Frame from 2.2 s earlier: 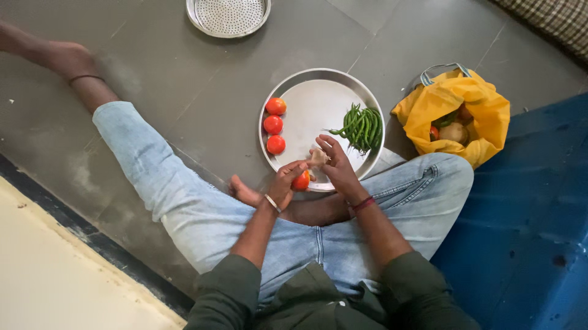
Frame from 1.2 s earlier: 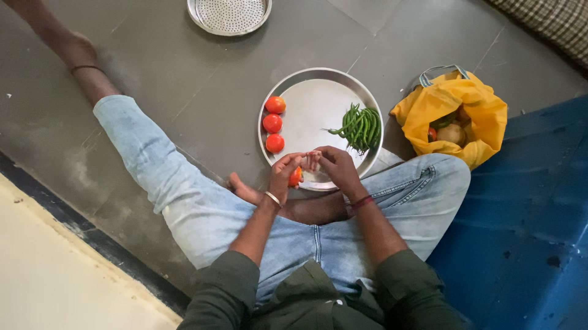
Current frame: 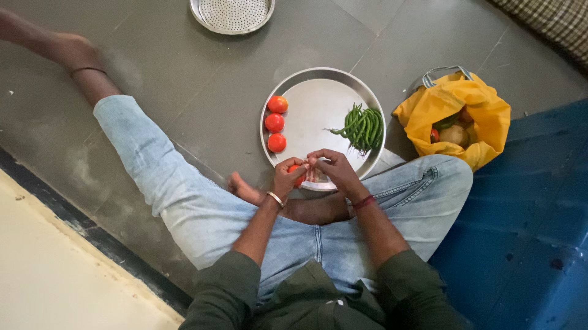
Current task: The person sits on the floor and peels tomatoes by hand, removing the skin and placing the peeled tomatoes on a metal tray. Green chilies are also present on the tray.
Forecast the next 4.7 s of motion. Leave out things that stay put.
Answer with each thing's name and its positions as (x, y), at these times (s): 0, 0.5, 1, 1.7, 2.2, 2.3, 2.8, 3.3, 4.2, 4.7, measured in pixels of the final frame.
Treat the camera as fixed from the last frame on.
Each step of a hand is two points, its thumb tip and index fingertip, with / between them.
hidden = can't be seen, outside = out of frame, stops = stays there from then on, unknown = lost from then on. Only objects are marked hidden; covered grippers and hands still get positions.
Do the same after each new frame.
right hand: (314, 162)/(311, 163) (313, 165)/(314, 148) (319, 159)/(316, 155) (320, 156)/(321, 153) (317, 159)/(314, 155) (318, 160)/(313, 154) (318, 160)/(315, 154) (320, 155)/(314, 147) (319, 161)/(318, 144) (318, 160)/(319, 145)

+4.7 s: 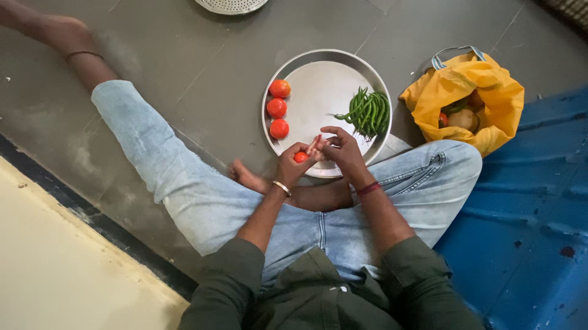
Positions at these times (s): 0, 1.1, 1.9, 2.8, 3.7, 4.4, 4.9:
red tomato: (300, 158) (297, 159) (303, 145) (300, 142) (312, 142) (308, 142) (303, 138)
left hand: (317, 157)/(312, 153) (307, 150)/(307, 154) (309, 154)/(302, 134) (303, 148)/(296, 134) (303, 149)/(303, 130) (304, 147)/(301, 133) (297, 142)/(297, 132)
right hand: (320, 146)/(321, 131) (321, 141)/(313, 139) (318, 150)/(312, 135) (308, 161)/(307, 134) (312, 153)/(316, 132) (308, 162)/(315, 127) (308, 166)/(308, 128)

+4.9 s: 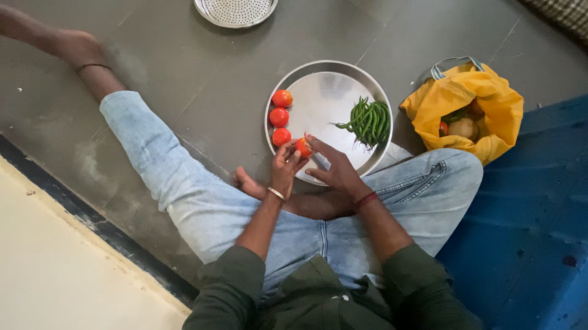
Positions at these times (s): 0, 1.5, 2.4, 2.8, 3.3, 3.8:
red tomato: (304, 147) (311, 153) (309, 154) (307, 154) (309, 155) (310, 160)
left hand: (298, 151)/(298, 141) (299, 152)/(305, 143) stops
right hand: (309, 174)/(309, 137) (320, 149)/(317, 143) (314, 157)/(314, 142) stops

